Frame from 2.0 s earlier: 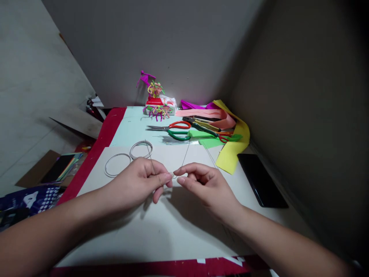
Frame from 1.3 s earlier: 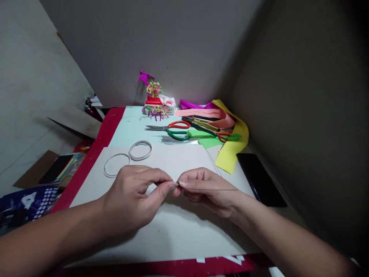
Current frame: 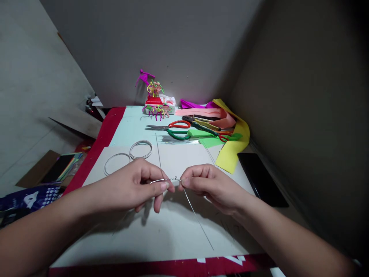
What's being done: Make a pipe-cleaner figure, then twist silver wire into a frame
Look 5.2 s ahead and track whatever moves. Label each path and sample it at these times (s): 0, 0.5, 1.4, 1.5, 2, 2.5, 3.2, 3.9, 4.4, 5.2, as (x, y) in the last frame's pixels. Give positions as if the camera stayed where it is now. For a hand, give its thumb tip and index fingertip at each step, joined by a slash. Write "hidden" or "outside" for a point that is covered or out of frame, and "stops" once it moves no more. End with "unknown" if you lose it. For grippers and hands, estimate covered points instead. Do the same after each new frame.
twisted silver wire frame: (175, 180) (174, 186) (174, 181) (173, 179) (173, 173) (174, 173) (173, 168) (174, 170) (173, 176) (173, 186)
left hand: (172, 186)/(176, 195) (174, 183)/(169, 203) (171, 175)/(165, 193) (170, 173)/(166, 191) (172, 167)/(169, 189) (173, 169)/(172, 190) (171, 175)/(175, 183) (167, 179)/(174, 184) (175, 179)/(175, 188) (170, 186)/(159, 207)
right hand: (185, 183)/(181, 189) (174, 189)/(178, 198) (176, 181)/(177, 192) (177, 180)/(170, 190) (180, 179)/(172, 171) (180, 176)/(173, 170) (184, 168)/(182, 173) (182, 170)/(181, 170) (177, 178)/(174, 178) (178, 188)/(179, 194)

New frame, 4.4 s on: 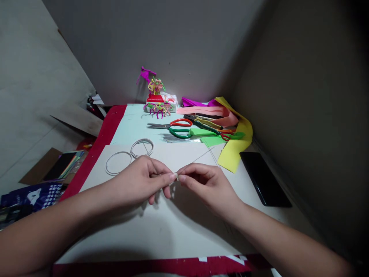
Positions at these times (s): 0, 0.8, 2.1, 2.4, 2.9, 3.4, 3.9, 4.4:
twisted silver wire frame: (176, 176) (177, 186) (175, 173) (177, 175) (177, 170) (179, 172) (183, 168) (177, 162)
left hand: (178, 179)/(179, 188) (174, 186)/(162, 208) (169, 171)/(166, 185) (172, 171)/(170, 183) (175, 174)/(177, 183) (175, 175)/(176, 188) (174, 172)/(179, 159) (181, 168)/(185, 173)
right hand: (181, 178)/(178, 178) (182, 189)/(183, 195) (184, 179)/(174, 169) (186, 179)/(179, 171) (185, 173)/(181, 177) (187, 172)/(187, 177) (193, 163)/(185, 157) (189, 189)/(179, 178)

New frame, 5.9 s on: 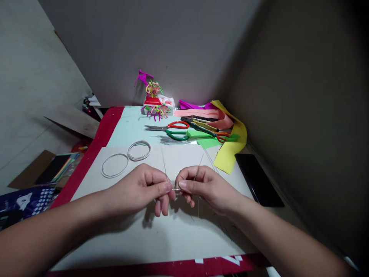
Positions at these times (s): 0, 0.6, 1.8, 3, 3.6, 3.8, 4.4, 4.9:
twisted silver wire frame: (176, 190) (173, 183) (172, 172) (176, 172) (179, 165) (179, 174) (173, 179) (174, 179)
left hand: (174, 185)/(173, 203) (170, 177)/(169, 195) (169, 167)/(165, 185) (168, 176)/(165, 191) (167, 183)/(167, 197) (171, 189)/(167, 205) (180, 202)/(183, 215) (190, 208)/(194, 219)
right hand: (178, 184)/(179, 190) (178, 184)/(180, 185) (183, 170)/(180, 171) (183, 174)/(181, 179) (186, 168)/(184, 174) (187, 170)/(181, 174) (176, 178)/(174, 185) (177, 176)/(175, 182)

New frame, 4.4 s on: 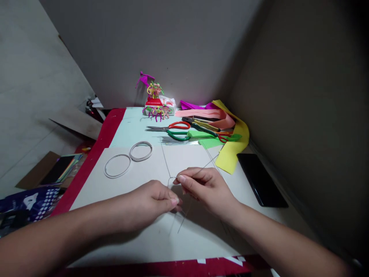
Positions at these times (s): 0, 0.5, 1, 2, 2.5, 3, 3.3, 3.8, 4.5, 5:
twisted silver wire frame: (175, 178) (175, 179) (172, 180) (167, 175) (170, 171) (179, 163) (172, 179) (171, 182) (171, 186) (178, 169)
left hand: (181, 201)/(184, 214) (191, 208)/(195, 219) (197, 212)/(196, 225) (196, 197)/(197, 217) (197, 199)/(197, 218) (166, 177)/(166, 181) (173, 182)/(160, 207) (172, 187)/(153, 207) (172, 195)/(157, 210) (146, 160)/(149, 185)
right hand: (177, 178)/(175, 184) (178, 175)/(177, 182) (175, 175)/(173, 182) (187, 189)/(175, 202) (186, 187)/(177, 204) (192, 179)/(187, 194) (182, 191)/(176, 210) (178, 204)/(170, 203) (173, 207)/(173, 209) (184, 182)/(188, 193)

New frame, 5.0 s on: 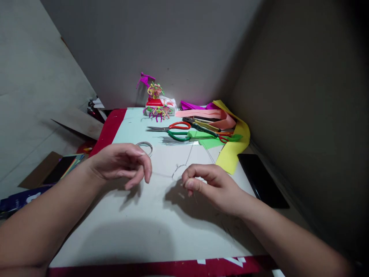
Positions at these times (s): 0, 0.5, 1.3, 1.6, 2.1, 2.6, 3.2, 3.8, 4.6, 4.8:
twisted silver wire frame: (179, 168) (171, 186) (170, 182) (170, 182) (169, 188) (167, 187) (168, 177) (166, 194) (166, 198) (167, 199)
left hand: (147, 159)/(150, 184) (170, 186)/(165, 219) (173, 165)/(163, 188) (171, 166)/(166, 193) (175, 174)/(165, 199) (174, 175)/(163, 197) (159, 168)/(157, 171) (170, 186)/(166, 207) (171, 190)/(167, 212) (171, 195)/(171, 218)
right hand: (184, 182)/(188, 192) (178, 196)/(182, 205) (183, 183)/(178, 186) (182, 187)/(180, 192) (180, 193)/(179, 198) (182, 194)/(179, 198) (180, 184)/(181, 194) (171, 197)/(170, 207) (180, 201)/(172, 209) (181, 204)/(176, 208)

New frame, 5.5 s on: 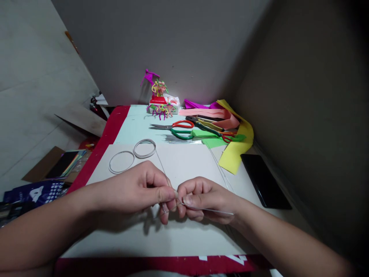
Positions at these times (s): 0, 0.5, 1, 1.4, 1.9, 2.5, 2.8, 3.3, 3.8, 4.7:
twisted silver wire frame: (173, 199) (170, 200) (170, 198) (173, 179) (174, 192) (171, 195) (170, 193) (171, 189) (175, 185) (172, 187)
left hand: (178, 195)/(175, 217) (179, 196)/(173, 217) (181, 185)/(173, 203) (170, 171)/(173, 185) (178, 187)/(170, 209) (181, 182)/(172, 210) (183, 180)/(172, 209) (181, 179)/(173, 202) (181, 189)/(171, 202) (179, 174)/(178, 204)
right hand: (186, 202)/(181, 209) (179, 205)/(179, 209) (185, 197)/(180, 202) (186, 186)/(183, 193) (179, 197)/(179, 204) (179, 203)/(180, 201) (176, 200)/(181, 202) (187, 195)/(179, 193) (179, 192)/(183, 195) (187, 191)/(181, 187)

